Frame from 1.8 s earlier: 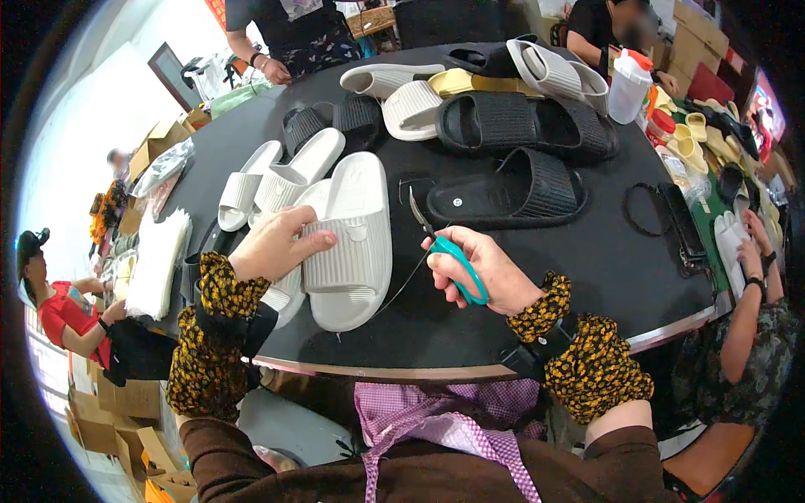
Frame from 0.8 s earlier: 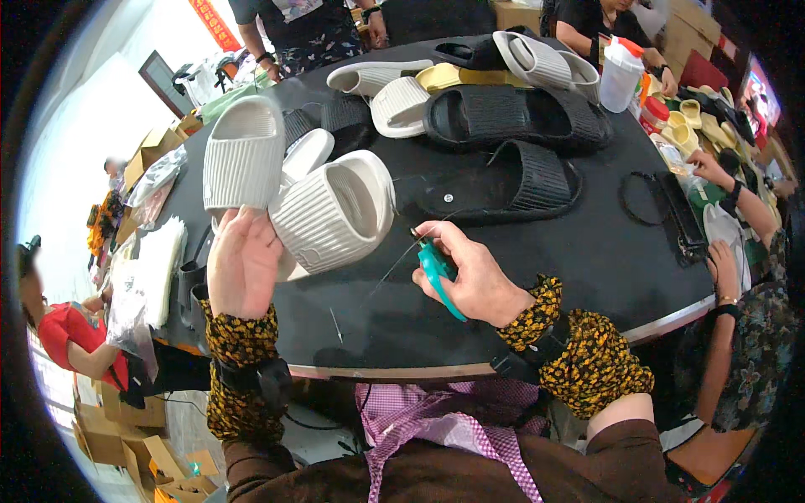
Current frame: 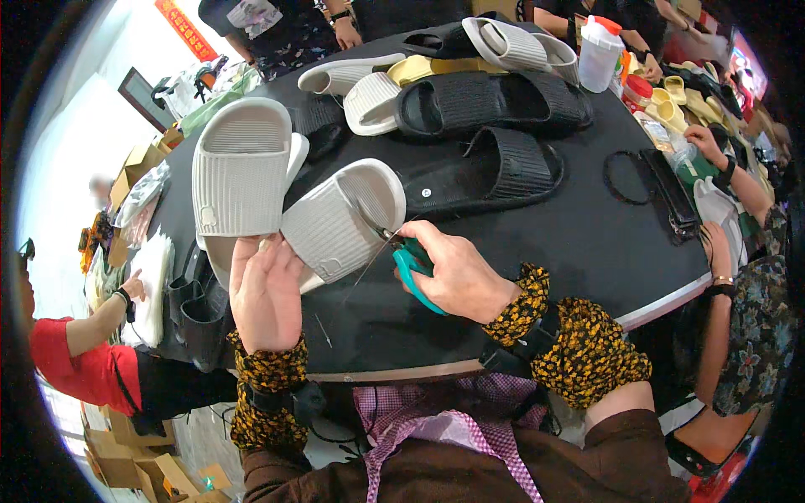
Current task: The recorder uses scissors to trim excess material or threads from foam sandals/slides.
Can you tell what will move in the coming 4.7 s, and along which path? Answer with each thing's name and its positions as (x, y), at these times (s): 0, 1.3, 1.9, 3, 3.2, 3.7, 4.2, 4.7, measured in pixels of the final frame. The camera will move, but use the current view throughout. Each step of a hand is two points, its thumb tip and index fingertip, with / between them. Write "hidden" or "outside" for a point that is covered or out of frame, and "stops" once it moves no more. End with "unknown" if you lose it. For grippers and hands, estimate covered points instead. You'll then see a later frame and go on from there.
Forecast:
teal-handled scissors: (404, 255) (461, 185) (568, 160) (463, 199) (472, 190) (498, 169) (483, 174) (497, 180)
white ribbed slide: (241, 179) (362, 184) (457, 189) (391, 260) (392, 256) (356, 218) (331, 1) (369, 43)
white ribbed slide: (340, 224) (363, 273) (315, 240) (319, 310) (318, 308) (293, 300) (322, 40) (347, 59)
left hand: (265, 246)/(264, 214) (337, 234)/(338, 216) (328, 288)/(349, 262) (294, 312)/(297, 278) (275, 314)/(277, 263) (259, 296)/(267, 242) (289, 37)/(306, 31) (404, 74)/(402, 67)
right hand: (402, 268)/(403, 232) (435, 207)/(453, 168) (549, 156)/(547, 127) (453, 222)/(449, 195) (459, 215)/(453, 187) (480, 176)/(481, 157) (468, 183)/(470, 161) (481, 191)/(481, 167)

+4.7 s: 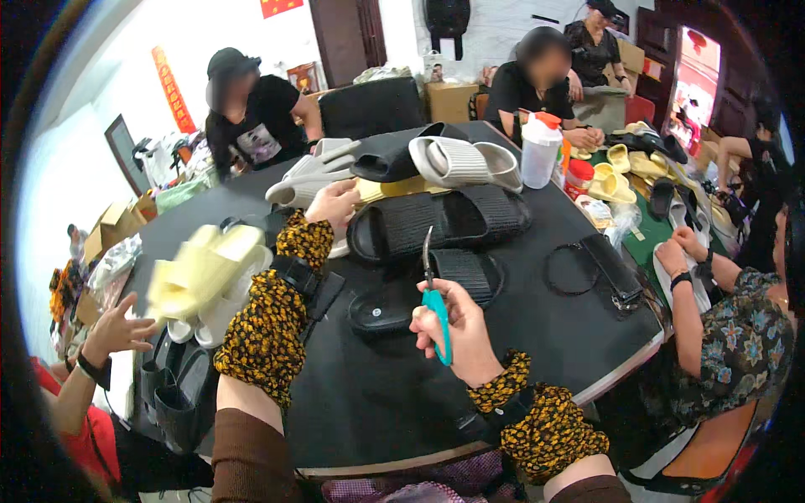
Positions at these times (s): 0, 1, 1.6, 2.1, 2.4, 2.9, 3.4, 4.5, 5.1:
teal-handled scissors: (434, 299) (426, 308) (423, 307) (430, 296) (461, 282) (492, 290) (448, 286) (462, 293) (477, 289)
pair of yellow slides: (201, 270) (201, 270) (244, 314) (304, 297) (389, 191) (484, 139) (524, 215) (438, 235) (467, 226)
white ribbed slide: (224, 314) (224, 314) (224, 314) (224, 314) (224, 314) (224, 314) (224, 314) (224, 314) (239, 292)
left hand: (358, 192)/(357, 184) (194, 316)/(196, 313) (264, 328)/(277, 322) (250, 310)/(274, 301) (270, 223)/(302, 222) (389, 192)/(409, 189) (389, 271)/(400, 266) (205, 314)/(202, 307) (229, 313)/(216, 303)
right hand: (420, 312)/(421, 288) (410, 316)/(412, 297) (410, 317)/(410, 299) (416, 305)/(416, 284) (440, 291)/(449, 263) (470, 295)/(485, 261) (433, 297)/(439, 265) (441, 300)/(454, 270) (462, 286)/(468, 262)

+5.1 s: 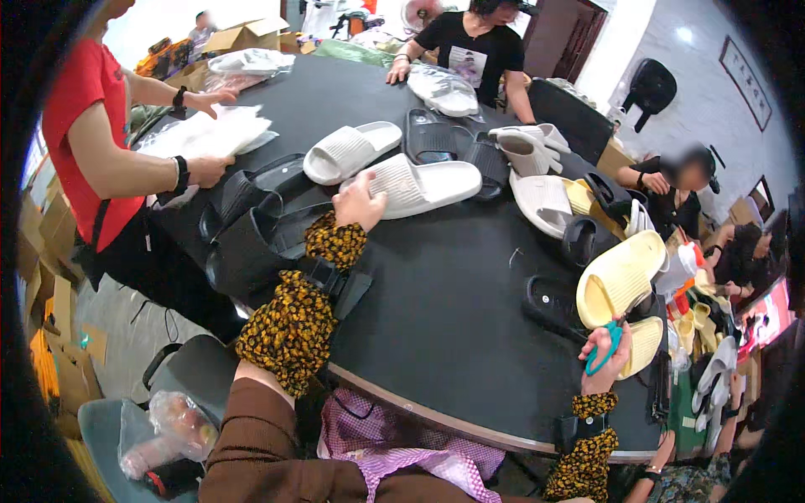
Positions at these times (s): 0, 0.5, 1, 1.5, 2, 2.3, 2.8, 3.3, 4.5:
teal-handled scissors: (610, 337) (607, 335) (602, 331) (583, 325) (599, 329) (620, 336) (611, 331) (601, 329) (544, 299)
pair of yellow slides: (621, 287) (614, 282) (608, 276) (681, 409) stops
pair of black slides: (258, 220) (258, 220) (294, 212) (289, 215) (477, 184) (599, 262) (586, 259) stops
white ribbed slide: (350, 151) (350, 151) (350, 151) (350, 151) (350, 151) (350, 151) (350, 151) (484, 255) (463, 274)
white ribbed slide: (413, 185) (444, 203) (444, 203) (444, 203) (444, 203) (444, 203) (430, 200) (497, 262) (505, 268)
left hand: (381, 194)/(369, 174) (356, 199)/(356, 178) (273, 215)/(269, 191) (261, 217)/(264, 205) (468, 164)/(466, 168) (618, 230)/(616, 211) (416, 172)/(411, 160) (487, 307)/(504, 286) (424, 270)/(443, 238)
right hand: (606, 328)/(616, 314) (605, 326)/(613, 312) (597, 326)/(602, 310) (572, 330)/(580, 308) (585, 332)/(601, 307) (608, 337)/(622, 316) (602, 329)/(610, 309) (594, 332)/(605, 311) (540, 305)/(526, 287)

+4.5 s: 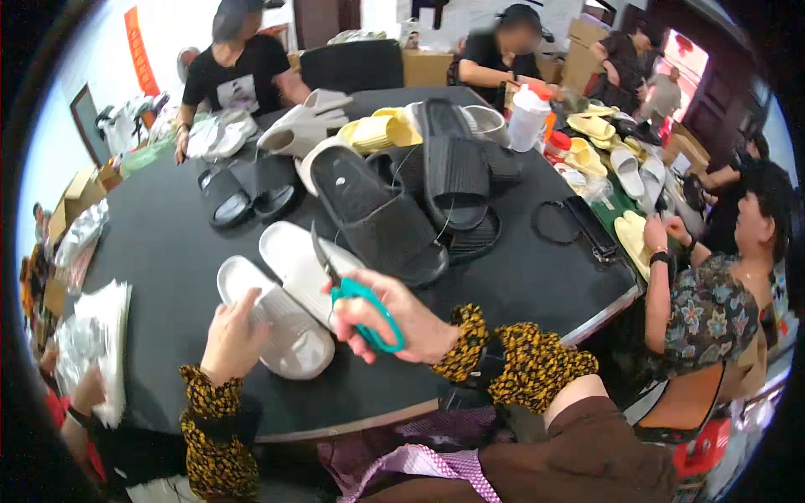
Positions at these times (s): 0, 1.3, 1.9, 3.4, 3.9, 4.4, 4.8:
teal-handled scissors: (352, 292) (351, 310) (361, 293) (355, 358) (355, 352) (355, 351) (352, 347)
white ribbed slide: (277, 319) (283, 320) (277, 317) (253, 324) stops
left hand: (262, 331)/(255, 293) (207, 278)/(214, 280) (257, 302)/(263, 293) (227, 285)/(234, 290) stops
right hand: (345, 306)/(330, 291) (341, 323)/(329, 309) (355, 308)/(340, 293) (349, 373)/(349, 374) (350, 365)/(347, 368) (349, 362)/(347, 365) (346, 359)/(346, 362)

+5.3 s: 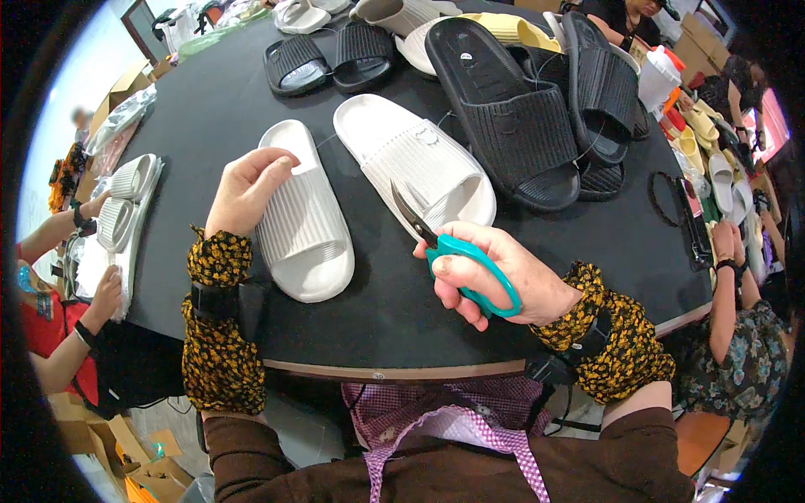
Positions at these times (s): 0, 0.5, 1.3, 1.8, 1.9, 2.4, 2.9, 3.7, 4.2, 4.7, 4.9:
teal-handled scissors: (450, 251) (446, 249) (447, 255) (447, 258) (450, 259) (453, 248) (449, 252) (495, 175) (487, 175) (441, 230) (450, 229)
white ribbed slide: (303, 213) (305, 210) (304, 212) (304, 212) (304, 212) (304, 212) (304, 212) (310, 209) (333, 224) (314, 170) (335, 151)
white ribbed slide: (415, 170) (415, 170) (415, 170) (415, 170) (415, 170) (415, 170) (415, 170) (415, 170) (410, 167) (322, 87) (326, 75)
thin clear plastic tie: hidden hidden (282, 168) (239, 204) hidden hidden hidden hidden hidden hidden hidden
left hand: (285, 163)/(293, 166) (280, 152)/(290, 156) (279, 159)/(273, 160) (207, 135)/(208, 140) (181, 138)/(184, 143) (131, 316)/(134, 305) (237, 398)/(228, 389) (307, 180)/(310, 153) (346, 186)/(353, 157) (275, 144)/(277, 116) (297, 145)/(280, 105)

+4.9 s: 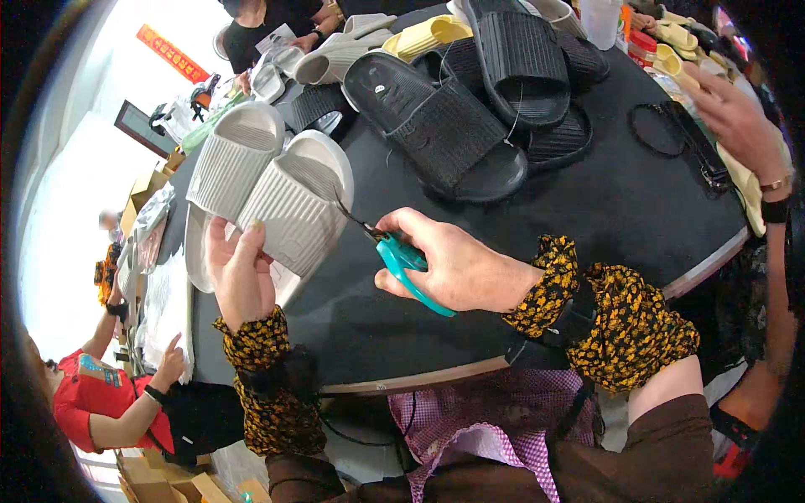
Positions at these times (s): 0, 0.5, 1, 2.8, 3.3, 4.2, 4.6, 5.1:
teal-handled scissors: (392, 251) (403, 253) (412, 236) (447, 183) (468, 158) (519, 104) (499, 130) (438, 193)
white ribbed slide: (296, 214) (332, 231) (347, 271) (368, 274) (376, 288) (289, 270) (316, 293) (308, 304)
white ribbed slide: (230, 176) (270, 164) (307, 179) (327, 184) (354, 199) (401, 193) (406, 211) (372, 256)
left hand: (252, 224)/(237, 196) (291, 246)/(264, 205) (303, 268)/(287, 225) (323, 266)/(315, 223) (354, 269)/(351, 220) (298, 314)/(305, 305) (307, 331)/(277, 275) (300, 351)/(276, 287)
right hand: (378, 282)/(383, 235) (394, 280)/(396, 242) (402, 261)/(408, 217) (437, 200)/(443, 162) (443, 174)/(452, 147) (503, 118)/(495, 84) (481, 151)/(478, 122) (424, 217)/(419, 188)

